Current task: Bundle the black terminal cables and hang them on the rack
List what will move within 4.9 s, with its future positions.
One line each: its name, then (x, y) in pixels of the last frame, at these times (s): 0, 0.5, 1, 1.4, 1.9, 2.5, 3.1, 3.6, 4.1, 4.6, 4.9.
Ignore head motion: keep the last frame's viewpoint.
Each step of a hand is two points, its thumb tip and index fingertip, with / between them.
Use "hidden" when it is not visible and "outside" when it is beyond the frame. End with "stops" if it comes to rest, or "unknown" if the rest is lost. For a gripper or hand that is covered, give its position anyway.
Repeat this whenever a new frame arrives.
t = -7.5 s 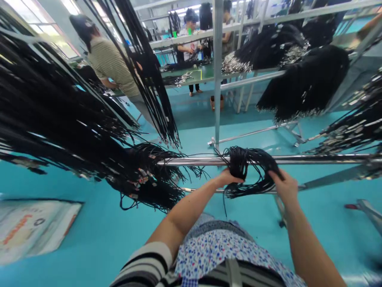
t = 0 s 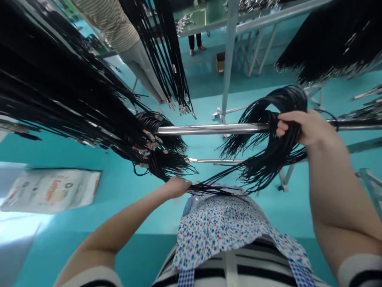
black terminal cable bundle: (285, 128) (277, 135) (267, 147) (251, 142) (284, 204) (335, 230) (323, 189) (349, 207) (357, 205) (369, 193) outside
left hand: (188, 189)/(189, 185) (169, 198)/(175, 198) (170, 195)/(173, 190) (246, 180)/(245, 166) (294, 200)/(290, 201) (316, 233)/(303, 229) (333, 221)/(321, 209) (346, 222)/(335, 212) (342, 214)/(335, 204) (352, 204)/(346, 191) (352, 213)/(341, 198)
right hand: (279, 117)/(288, 121) (265, 132)/(268, 133) (258, 138)/(262, 138) (242, 141)/(246, 141) (320, 286)/(284, 240) outside (327, 239)/(336, 241) (360, 267)/(349, 253) outside (354, 264)/(341, 237) outside

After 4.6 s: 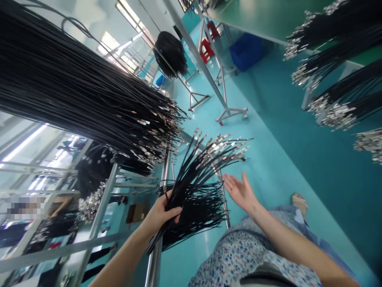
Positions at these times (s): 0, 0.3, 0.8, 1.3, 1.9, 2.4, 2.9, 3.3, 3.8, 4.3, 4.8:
black terminal cable bundle: (178, 194) (185, 193) (196, 198) (199, 197) (198, 188) (191, 184) (188, 188) (182, 201) (150, 220) (165, 209) (116, 259)
left hand: (183, 207)/(182, 200) (189, 206)/(188, 200) (185, 191)/(193, 188) (228, 170)/(216, 143) (222, 168)/(222, 167) (211, 157)/(211, 150) (214, 160)/(209, 158) (211, 182)/(208, 177) (179, 184)/(184, 168) (188, 217)/(193, 170) (122, 232)/(110, 218)
right hand: (238, 179)/(227, 179) (205, 177)/(196, 165) (201, 172)/(204, 168) (199, 174)/(202, 164) (242, 120)/(236, 115) (234, 127)/(233, 127) (249, 121)/(248, 119) (247, 117)/(238, 123) (224, 120)/(222, 127) (204, 110)/(208, 125) (182, 105)/(193, 122)

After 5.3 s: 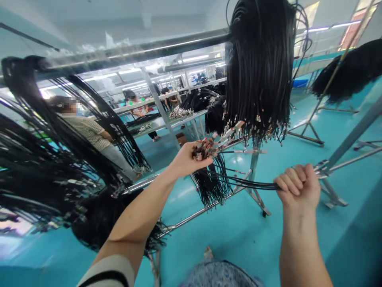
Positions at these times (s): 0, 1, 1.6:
black terminal cable bundle: (203, 159) (204, 151) (144, 136)
left hand: (212, 160)/(210, 155) (217, 161)/(222, 144) (142, 114)/(138, 114)
right hand: (301, 166)/(301, 180) (221, 138)/(219, 143) (179, 171)/(176, 147)

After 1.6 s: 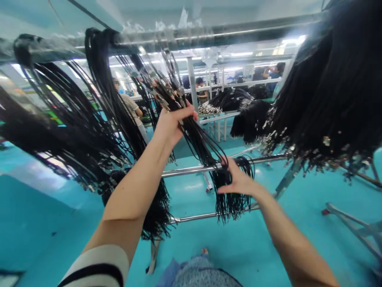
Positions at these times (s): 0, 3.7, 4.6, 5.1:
black terminal cable bundle: (194, 136) (174, 194) (176, 189) (177, 185)
left hand: (201, 111)/(194, 109) outside unknown
right hand: (216, 182)/(217, 152) (196, 155)/(199, 153) (203, 165)/(200, 168) (176, 148)/(173, 153)

